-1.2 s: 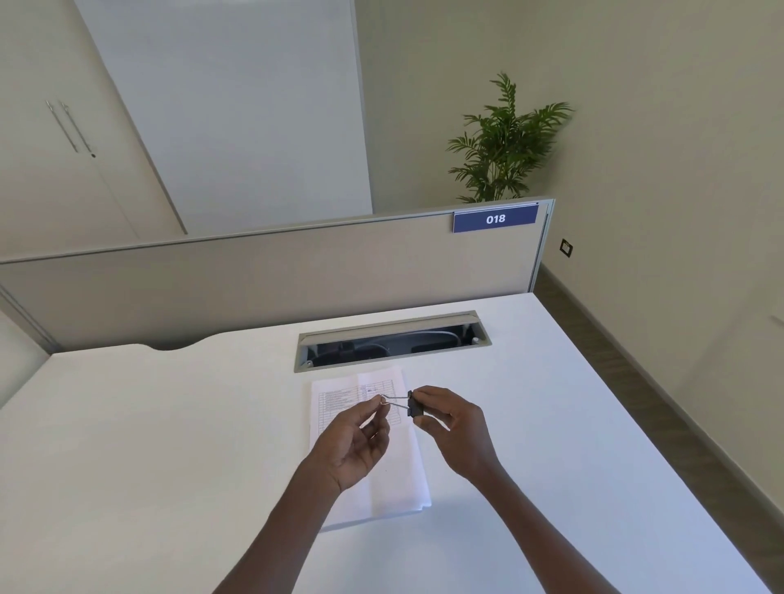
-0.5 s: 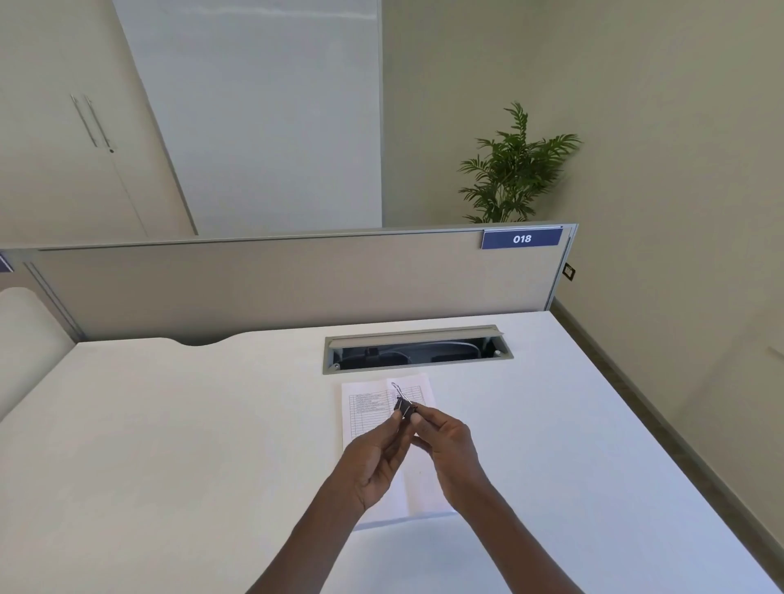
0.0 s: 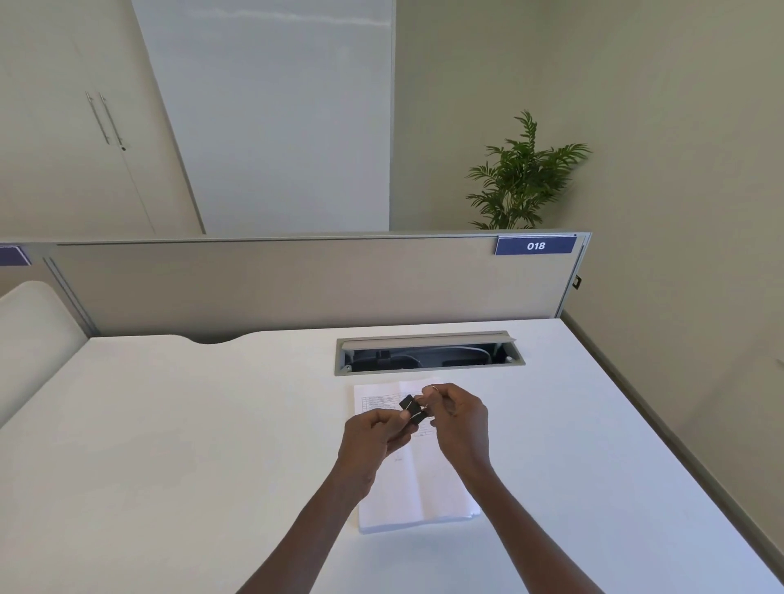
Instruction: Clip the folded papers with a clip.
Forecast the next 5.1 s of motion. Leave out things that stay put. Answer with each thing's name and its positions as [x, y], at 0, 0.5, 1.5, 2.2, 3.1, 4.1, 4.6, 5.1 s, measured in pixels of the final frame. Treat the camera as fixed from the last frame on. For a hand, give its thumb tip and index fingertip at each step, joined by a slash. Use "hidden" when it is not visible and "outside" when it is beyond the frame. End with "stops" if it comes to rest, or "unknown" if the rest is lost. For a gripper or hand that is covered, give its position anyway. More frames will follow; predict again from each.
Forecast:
black binder clip: [413, 409] [406, 414] [409, 410] [403, 436] [402, 435] [407, 346] [406, 351] [403, 344]
stack of creased white papers: [413, 456] [413, 456] [413, 456] [413, 456] [409, 458] [410, 431] stops
left hand: [405, 415]/[408, 422] [393, 410]/[396, 411] [404, 405]/[406, 403] [370, 410]/[358, 420] [355, 407]/[357, 410] [368, 372]/[376, 376] [373, 369]/[378, 370] [369, 369]/[375, 369]
right hand: [429, 390]/[422, 398] [422, 399]/[408, 407] [420, 402]/[417, 398] [414, 434]/[408, 433] [409, 427]/[408, 423] [414, 335]/[410, 330] [417, 342]/[405, 338] [420, 336]/[399, 330]

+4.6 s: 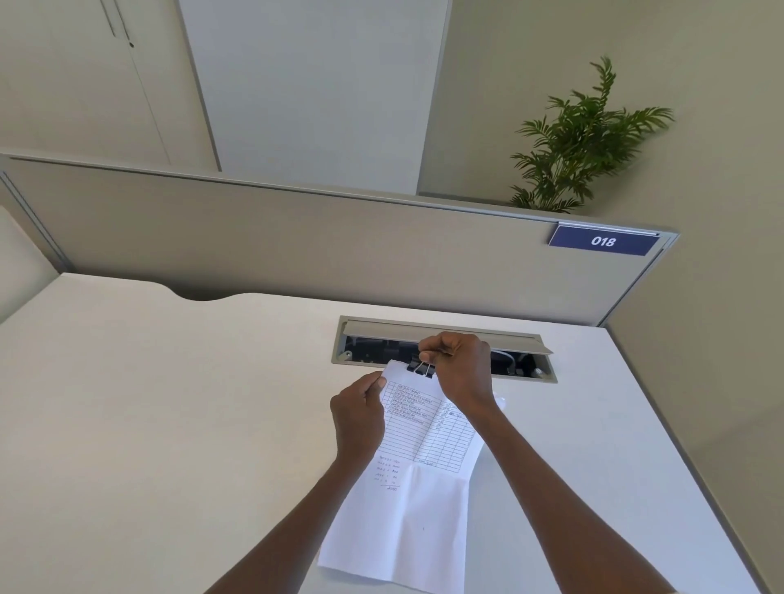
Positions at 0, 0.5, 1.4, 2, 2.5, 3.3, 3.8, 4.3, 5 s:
black binder clip: [421, 367] [419, 360] [408, 367] [405, 366] [383, 356] [275, 329] [249, 304] [249, 291] [259, 293]
stack of creased white papers: [413, 465] [408, 464] [409, 462] [406, 460] [400, 459] [314, 444] [273, 392] [267, 360] [276, 354]
left hand: [376, 380]/[383, 381] [370, 381]/[378, 380] [378, 379]/[384, 371] [372, 376]/[375, 367] [349, 371]/[356, 365] [252, 359]/[260, 368] [217, 420]/[221, 413] [218, 381]/[216, 374] [236, 374]/[217, 358]
right hand: [437, 358]/[423, 351] [442, 353]/[417, 342] [428, 361]/[409, 353] [413, 363]/[407, 357] [423, 384]/[468, 322] [358, 462]/[358, 450] [311, 406]/[319, 395] [309, 399]/[312, 376] [310, 385]/[320, 372]

